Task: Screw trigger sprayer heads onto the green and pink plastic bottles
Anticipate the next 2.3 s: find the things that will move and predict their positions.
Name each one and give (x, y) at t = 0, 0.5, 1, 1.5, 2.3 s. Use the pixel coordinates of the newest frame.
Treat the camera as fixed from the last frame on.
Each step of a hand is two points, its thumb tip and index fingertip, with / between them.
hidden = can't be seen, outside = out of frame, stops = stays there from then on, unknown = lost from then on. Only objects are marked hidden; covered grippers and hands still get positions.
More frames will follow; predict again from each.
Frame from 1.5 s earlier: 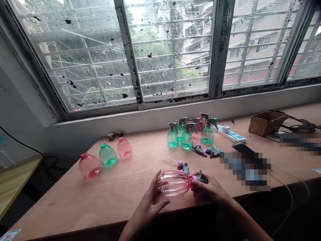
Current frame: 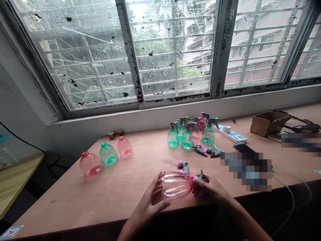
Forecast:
pink translucent plastic bottle: (177, 185) (176, 185) (176, 185) (176, 185) (180, 199)
pink and grey trigger sprayer head: (202, 178) (201, 178) (201, 178) (201, 179) (205, 191)
left hand: (167, 201)/(161, 171) (168, 203)/(161, 172) (168, 202)/(161, 171) (168, 201)/(162, 172) (174, 220)/(167, 188)
right hand: (192, 179)/(193, 187) (192, 178)/(193, 183) (193, 178)/(194, 179) (192, 179)/(194, 182) (197, 174)/(204, 196)

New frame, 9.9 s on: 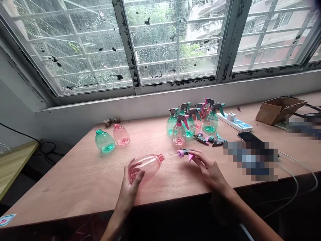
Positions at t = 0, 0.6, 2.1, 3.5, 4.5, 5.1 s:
pink translucent plastic bottle: (145, 168) (166, 170) (166, 172) stops
pink and grey trigger sprayer head: (188, 155) (194, 166) (195, 171) stops
left hand: (141, 168)/(135, 159) (165, 177)/(154, 157) (165, 185)/(151, 157) (165, 186)/(153, 157) (167, 191)/(153, 157) (168, 191)/(152, 157)
right hand: (194, 159)/(186, 153) (188, 165)/(185, 165) (184, 176)/(184, 173) stops

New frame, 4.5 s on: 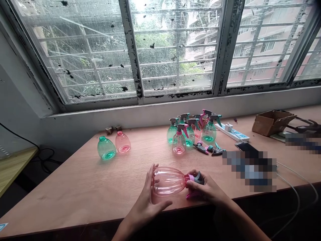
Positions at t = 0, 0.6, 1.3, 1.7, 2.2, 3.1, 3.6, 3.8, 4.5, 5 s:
left hand: (169, 199)/(155, 164) (170, 198)/(154, 164) (169, 196)/(153, 164) (169, 197)/(154, 164) (169, 197)/(153, 165) (169, 197)/(155, 164) (172, 201)/(155, 164) (169, 195)/(155, 164) (170, 196)/(155, 163) (166, 190)/(158, 167)

